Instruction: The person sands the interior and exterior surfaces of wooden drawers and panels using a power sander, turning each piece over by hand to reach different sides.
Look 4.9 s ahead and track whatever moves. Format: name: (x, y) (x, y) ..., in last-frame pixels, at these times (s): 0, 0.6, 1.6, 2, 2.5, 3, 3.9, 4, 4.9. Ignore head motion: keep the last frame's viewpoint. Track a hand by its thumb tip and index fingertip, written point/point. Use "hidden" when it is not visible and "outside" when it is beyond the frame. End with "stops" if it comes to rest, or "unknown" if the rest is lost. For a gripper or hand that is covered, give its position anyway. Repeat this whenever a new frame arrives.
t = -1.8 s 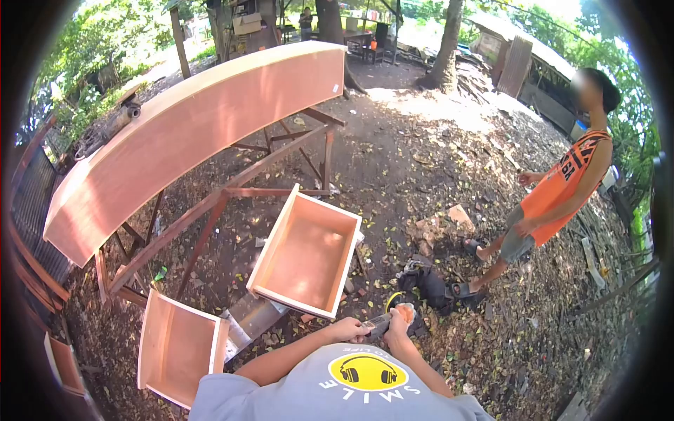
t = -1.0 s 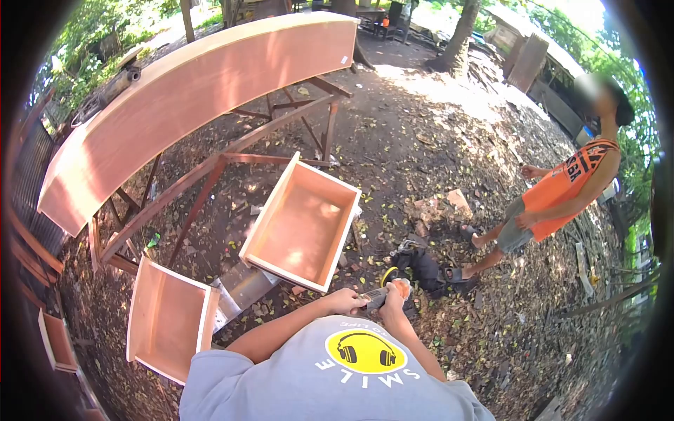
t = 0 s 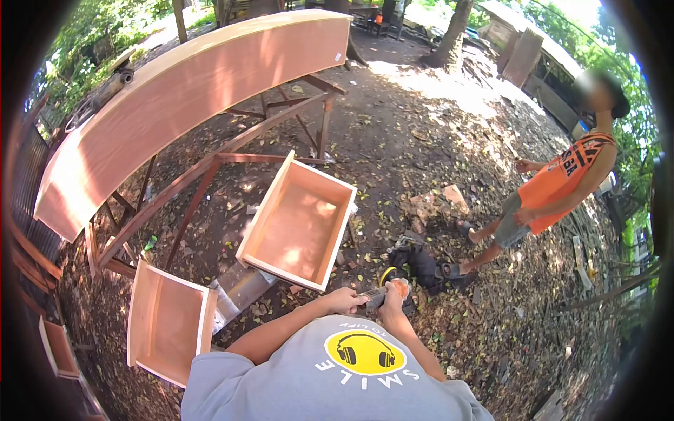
orange and grey power sander: (385, 293) (385, 295) (379, 290) (361, 267) (343, 255) (369, 250) (391, 257) (394, 259) (316, 221)
wooden drawer: (299, 223) (299, 223) (299, 223) (299, 223) (299, 223) (300, 224) (285, 239) (281, 236) (282, 246)
left hand: (369, 299)/(357, 309) (369, 300)/(354, 310) (365, 296)/(354, 311) (339, 278)/(334, 292) (315, 270)/(321, 278) (299, 276)/(288, 279) (259, 280)/(251, 282) (252, 277)/(246, 277) (294, 299)/(294, 306)
right hand: (387, 282)/(388, 282) (388, 285)/(388, 287) (377, 281)/(377, 283) (359, 264)/(363, 267) (340, 250)/(346, 253) (363, 244)/(366, 247) (387, 248)/(390, 250) (390, 251)/(392, 253) (309, 218)/(309, 221)

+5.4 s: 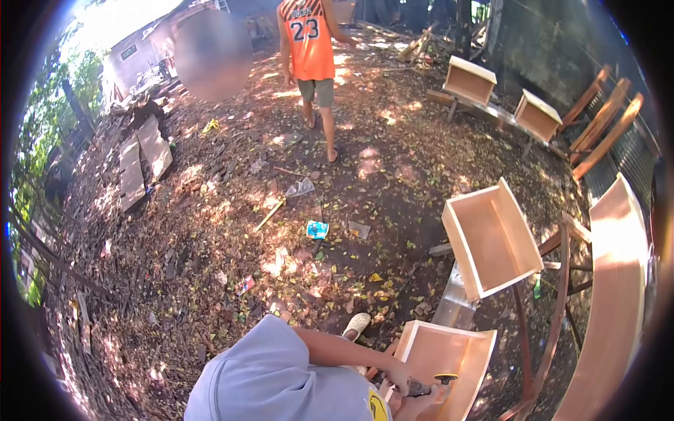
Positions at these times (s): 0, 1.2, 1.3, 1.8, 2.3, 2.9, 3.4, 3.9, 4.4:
orange and grey power sander: (431, 389) outside outside outside outside outside outside outside (399, 420)
wooden drawer: (442, 370) (442, 370) (442, 370) (446, 381) (444, 382) (445, 383) (444, 381) (445, 384) (447, 387)
left hand: (410, 396)/(400, 390) (383, 419)/(393, 418) outside (392, 360)/(414, 354) (390, 358)/(409, 353) (386, 359)/(410, 353) (387, 359)/(409, 353) (402, 351)/(412, 344) (481, 357)/(494, 355)
right hand: (439, 386)/(437, 381) outside outside outside outside outside outside outside (398, 415)/outside

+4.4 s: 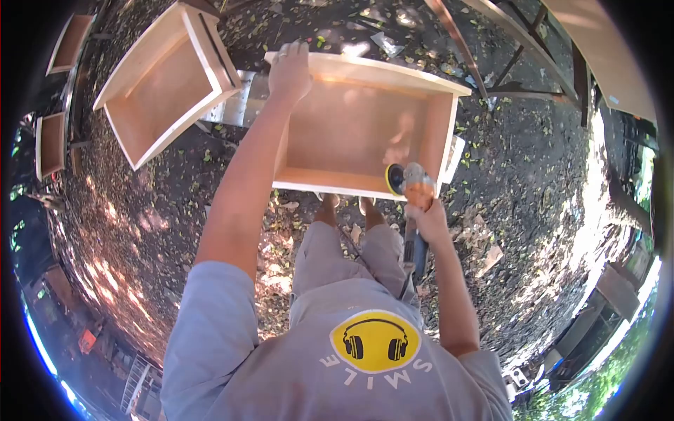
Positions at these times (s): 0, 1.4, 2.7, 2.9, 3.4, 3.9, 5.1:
orange and grey power sander: (419, 198) (447, 248) (343, 142) (386, 156) (375, 159) (345, 137) (404, 194)
wooden drawer: (363, 126) (403, 99) (385, 106) (386, 107) (375, 106) stops
left hand: (311, 75)/(306, 53) (399, 68)/(387, 61) (334, 97)/(388, 100) stops
right hand: (408, 207)/(420, 200) (439, 252)/(448, 247) (338, 136)/(349, 126) (382, 153)/(393, 147) (371, 149)/(383, 141) (339, 142)/(347, 130) (390, 197)/(404, 194)

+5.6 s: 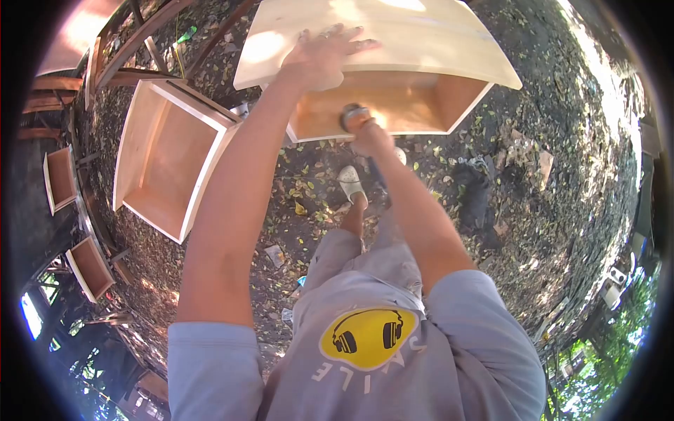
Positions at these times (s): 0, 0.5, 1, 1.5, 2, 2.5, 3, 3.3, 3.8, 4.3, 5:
orange and grey power sander: (363, 128) (363, 128) (406, 126) (333, 114) (315, 106) (317, 119) (317, 138) (314, 121) (394, 172) (493, 243) (521, 227)
wooden drawer: (377, 65) (369, 61) (378, 60) (397, 57) (395, 62) (398, 66) (398, 59) (397, 58) (391, 58) (382, 49) (359, 73)
left hand: (325, 64)/(377, 44) (327, 66)/(373, 43) (324, 60)/(375, 38) (321, 45)/(370, 25) (325, 50)/(373, 30) (326, 57)/(373, 37) (325, 54)/(373, 32) (321, 55)/(370, 33) (327, 57)/(360, 30) (340, 22)/(341, 21) (300, 44)/(300, 42)
right hand: (359, 141)/(368, 126) (357, 141)/(369, 125) (403, 138)/(404, 127) (328, 108)/(326, 112) (305, 93)/(306, 95) (308, 110)/(308, 112) (309, 137)/(310, 135) (302, 117)/(302, 114) (388, 177)/(386, 175) (495, 215)/(496, 214) (518, 190)/(516, 192)

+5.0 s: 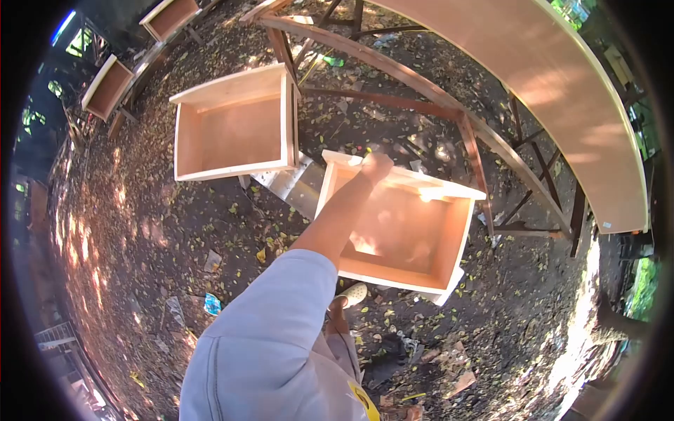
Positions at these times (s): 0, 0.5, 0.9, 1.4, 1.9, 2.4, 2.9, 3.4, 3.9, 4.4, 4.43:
orange and grey power sander: (402, 405) (423, 406) (428, 396) (436, 380) (389, 316) (349, 306) (282, 279) (175, 178) (127, 157) (111, 139) (113, 137)
left hand: (383, 169)/(385, 168) (400, 202)/(402, 186) (380, 279)/(384, 276) (354, 281)/(355, 279) (236, 283)/(235, 281) (231, 305)/(234, 307) (198, 291)/(201, 292) (186, 309)/(185, 310) (167, 298)/(172, 301) (100, 231)/(104, 237) (98, 225)/(102, 231)
right hand: (422, 380)/(419, 380) (423, 397)/(418, 398) (425, 397)/(421, 397) (432, 379)/(430, 380) (375, 322)/(381, 318) (333, 306)/(339, 307) (268, 281)/(277, 277) (170, 185)/(175, 184) (124, 154)/(127, 158) (111, 135)/(112, 138) (112, 133)/(113, 137)

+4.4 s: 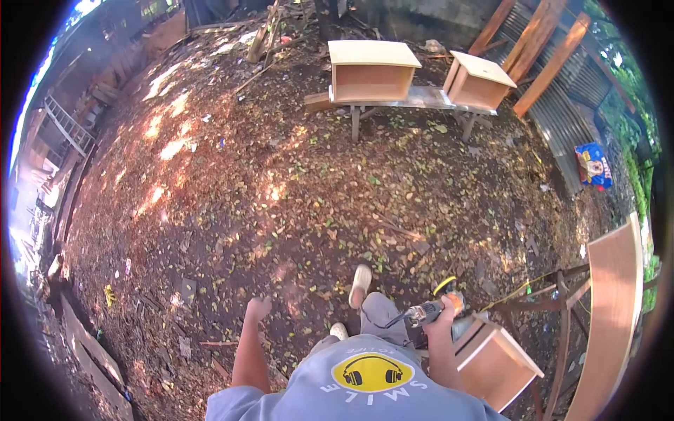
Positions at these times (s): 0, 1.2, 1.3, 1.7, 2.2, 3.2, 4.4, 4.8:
orange and grey power sander: (441, 306) (430, 132) (435, 125) (436, 102) (380, 39) (402, 34) (434, 40) (463, 134)
wooden drawer with pale front: (373, 71) (371, 66) (371, 71) (371, 75) (373, 89) (376, 102) (375, 91) (371, 74)
left hand: (270, 299)/(269, 308) (349, 67)/(354, 60) (354, 66)/(364, 60) (361, 70)/(375, 66) (372, 85)/(378, 79) (374, 93)/(380, 87) (372, 88)/(377, 83) (368, 68)/(371, 66)
right hand: (444, 298)/(439, 300) (434, 127)/(433, 130) (438, 120)/(436, 123) (434, 99)/(436, 103) (379, 40)/(384, 39) (401, 34)/(406, 33) (434, 41)/(436, 44) (458, 130)/(463, 138)

